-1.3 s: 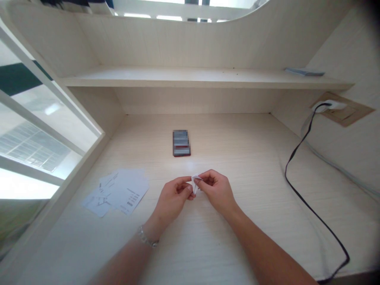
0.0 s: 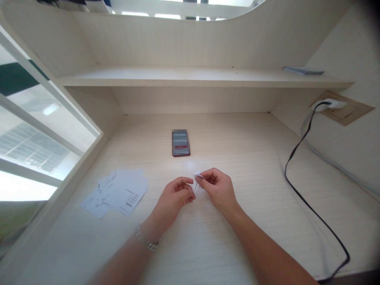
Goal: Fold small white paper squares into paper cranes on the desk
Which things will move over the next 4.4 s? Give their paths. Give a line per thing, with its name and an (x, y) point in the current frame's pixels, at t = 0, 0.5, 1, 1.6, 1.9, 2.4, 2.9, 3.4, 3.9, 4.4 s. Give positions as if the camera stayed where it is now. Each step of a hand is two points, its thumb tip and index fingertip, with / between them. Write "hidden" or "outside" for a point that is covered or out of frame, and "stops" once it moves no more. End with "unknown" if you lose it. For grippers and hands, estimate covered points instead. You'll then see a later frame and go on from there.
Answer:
small folded white paper: (196, 184) (196, 183) (193, 187) (192, 191) (192, 189) (195, 187) stops
left hand: (195, 193)/(194, 184) (196, 193)/(195, 185) (192, 185)/(192, 179) (191, 186)/(191, 183) (191, 184)/(191, 180) (193, 187)/(196, 189) (188, 183)/(190, 189) (190, 184)/(190, 190) (189, 183)/(190, 190) (191, 187)/(191, 185)
right hand: (198, 178)/(199, 178) (198, 178)/(200, 178) (194, 184)/(195, 183) (194, 188)/(194, 185) (195, 183)/(202, 181) (198, 178)/(196, 180) (194, 181)/(192, 185) (191, 189)/(193, 186) (196, 181)/(197, 187) (196, 180)/(195, 182)

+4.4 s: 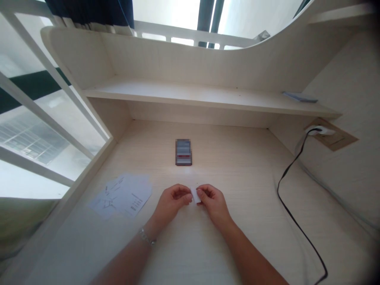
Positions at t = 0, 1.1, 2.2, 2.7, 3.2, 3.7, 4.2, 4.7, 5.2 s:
small folded white paper: (195, 196) (185, 195) stops
left hand: (193, 197)/(193, 195) (186, 196)/(184, 196) (189, 199)/(186, 197) (189, 200)/(185, 198) (188, 199)/(185, 196) (188, 198)/(186, 195) (186, 197)/(186, 191) (185, 194)/(186, 192) (186, 194)/(185, 186)
right hand: (198, 191)/(197, 193) (184, 192)/(185, 188) (189, 195)/(190, 193) (189, 195)/(191, 191) (190, 194)/(187, 191) (190, 193)/(189, 192) (190, 195)/(190, 192) (188, 198)/(188, 194) (189, 196)/(188, 189)

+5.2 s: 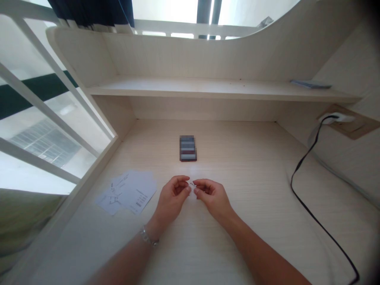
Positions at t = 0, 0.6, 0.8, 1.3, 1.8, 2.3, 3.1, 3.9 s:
small folded white paper: (192, 187) (194, 195) (194, 197) (192, 192) (193, 191) (193, 185) (194, 186) (193, 189)
left hand: (191, 188)/(189, 181) (194, 191)/(194, 191) (196, 192)/(197, 192) (194, 189)/(192, 189) (195, 189)/(193, 187) (195, 191)/(191, 179) (193, 191)/(192, 188) (193, 189)/(188, 183)
right hand: (195, 190)/(193, 184) (194, 189)/(194, 189) (195, 189)/(194, 190) (194, 188)/(194, 192) (193, 189)/(196, 193) (197, 185)/(196, 180) (198, 187)/(197, 187) (194, 190)/(198, 183)

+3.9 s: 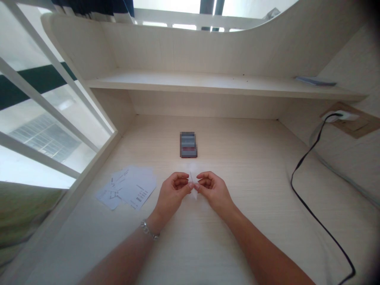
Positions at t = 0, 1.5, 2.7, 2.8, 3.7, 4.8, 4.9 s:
left hand: (194, 185)/(188, 178) (191, 181)/(193, 179) (194, 186)/(193, 183) stops

